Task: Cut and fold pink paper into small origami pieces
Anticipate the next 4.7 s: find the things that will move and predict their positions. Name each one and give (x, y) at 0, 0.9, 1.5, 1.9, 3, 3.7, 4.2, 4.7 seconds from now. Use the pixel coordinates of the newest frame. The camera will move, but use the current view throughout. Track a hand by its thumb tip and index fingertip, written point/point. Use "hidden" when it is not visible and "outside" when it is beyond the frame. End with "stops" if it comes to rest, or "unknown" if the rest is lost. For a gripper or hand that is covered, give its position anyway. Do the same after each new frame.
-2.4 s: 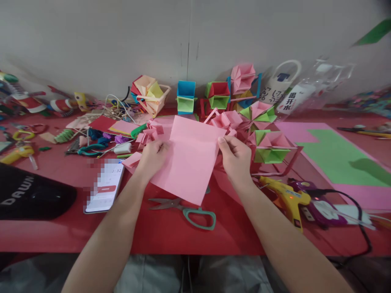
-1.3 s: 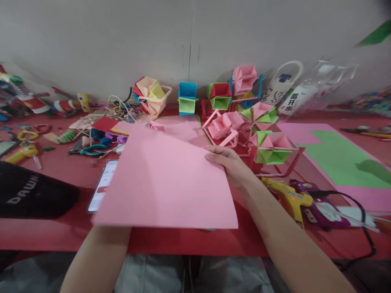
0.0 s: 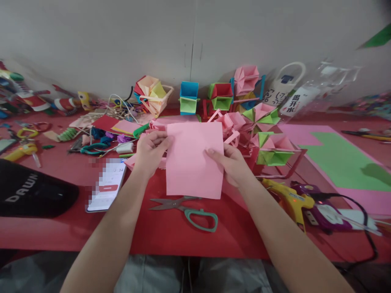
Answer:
pink paper sheet: (195, 160) (200, 177) (201, 177) (195, 177) (198, 179) (194, 172) (187, 160) (184, 154)
left hand: (175, 140)/(171, 137) (181, 145)/(177, 141) (182, 147)/(177, 142) (177, 144)/(175, 141) (182, 146)/(176, 142) (172, 142)/(169, 137) (164, 137)/(160, 132) (154, 134)/(152, 130)
right hand: (207, 150)/(205, 147) (204, 152)/(203, 154) (204, 151)/(204, 153) (213, 144)/(212, 145) (221, 139)/(222, 142) (209, 148)/(215, 158) (201, 157)/(205, 163) (203, 152)/(209, 163)

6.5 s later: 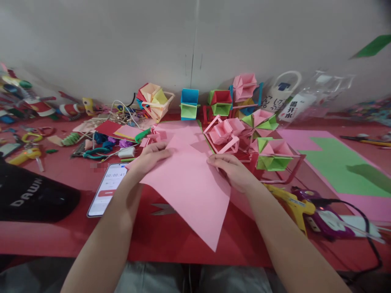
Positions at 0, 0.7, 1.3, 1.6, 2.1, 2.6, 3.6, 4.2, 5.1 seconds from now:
pink paper sheet: (192, 186) (187, 212) (179, 193) (181, 195) (182, 196) (183, 194) (194, 176) (208, 155) (179, 138)
left hand: (179, 153)/(177, 153) (181, 182)/(181, 185) (169, 169)/(169, 173) (176, 168)/(179, 171) (186, 168)/(190, 169) (179, 167)/(178, 170) (158, 159)/(154, 163) (192, 163)/(189, 170) (175, 142)/(164, 135)
right hand: (208, 161)/(209, 168) (204, 182)/(204, 190) (207, 160)/(207, 166) (199, 169)/(199, 175) (199, 169)/(197, 171) (203, 166)/(200, 168) (221, 151)/(218, 151) (230, 142)/(229, 141) (192, 173)/(200, 143)

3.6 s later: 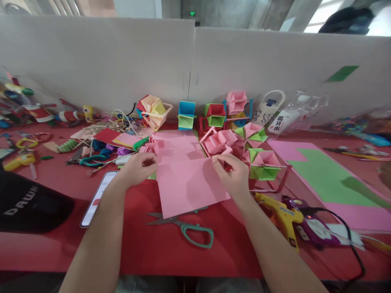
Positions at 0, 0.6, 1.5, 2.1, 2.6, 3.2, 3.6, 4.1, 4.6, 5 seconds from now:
pink paper sheet: (189, 185) (203, 165) (177, 148) (186, 161) (188, 174) (179, 182) (173, 188) (170, 188) (172, 186) (175, 180)
left hand: (156, 167)/(152, 171) (188, 171)/(185, 179) (172, 151)/(162, 145) (156, 145)/(154, 149) (157, 159)/(149, 144) (169, 165)/(175, 161) stops
right hand: (216, 160)/(213, 161) (223, 153)/(223, 151) (188, 181)/(196, 153) (216, 155)/(204, 155) (230, 151)/(206, 155) (206, 171)/(205, 164) (205, 172)/(213, 180) (204, 180)/(211, 187) (199, 179)/(207, 188) (204, 171)/(215, 178)

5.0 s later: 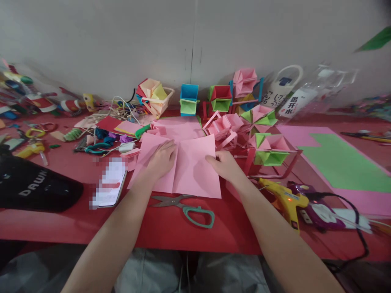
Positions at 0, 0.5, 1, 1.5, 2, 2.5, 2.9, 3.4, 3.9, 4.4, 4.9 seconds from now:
pink paper sheet: (178, 166) (176, 166) (178, 165) (179, 162) (188, 147) (184, 135) (171, 121) (193, 129) (184, 174) (180, 174) (178, 174)
left hand: (173, 153)/(179, 147) (174, 152)/(179, 146) (174, 152)/(179, 147) (171, 152)/(175, 145) (191, 185)/(192, 143) unknown
right hand: (207, 157)/(219, 164) (207, 162)/(219, 167) (209, 154)/(220, 162) (203, 163)/(201, 161) (224, 140)/(218, 137) (186, 183)/(188, 144) (193, 168)/(190, 139) (230, 138)/(227, 137) (209, 156)/(209, 159) (207, 151)/(216, 159) (209, 158)/(220, 165)

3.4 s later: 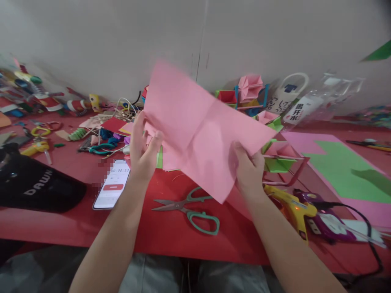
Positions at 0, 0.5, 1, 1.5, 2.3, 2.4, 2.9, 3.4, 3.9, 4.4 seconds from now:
pink paper sheet: (200, 133) (188, 178) (183, 177) (181, 177) (181, 172) (180, 172) stops
left hand: (158, 132)/(149, 112) (167, 154)/(168, 147) (179, 158)/(183, 152) (178, 158)/(182, 150) (177, 157)/(181, 148) (178, 158)/(181, 149) (176, 157)/(180, 148) (177, 157)/(182, 151) stops
right hand: (237, 143)/(233, 142) (214, 161)/(213, 163) (212, 155)/(221, 164) (213, 162)/(224, 170) (213, 157)/(224, 166) (212, 156)/(222, 166) (210, 161)/(222, 169) (211, 160)/(220, 169) (210, 162)/(221, 170) (210, 164)/(222, 170)

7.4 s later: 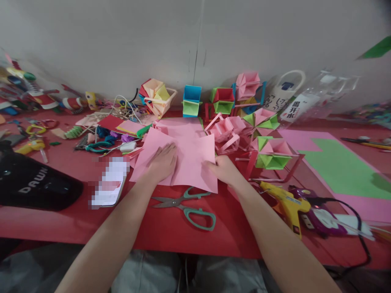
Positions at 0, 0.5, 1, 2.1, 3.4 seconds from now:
right hand: (204, 163)/(211, 170) (204, 163)/(208, 170) (203, 162)/(204, 165) (202, 166)/(206, 170) (206, 161)/(204, 161)

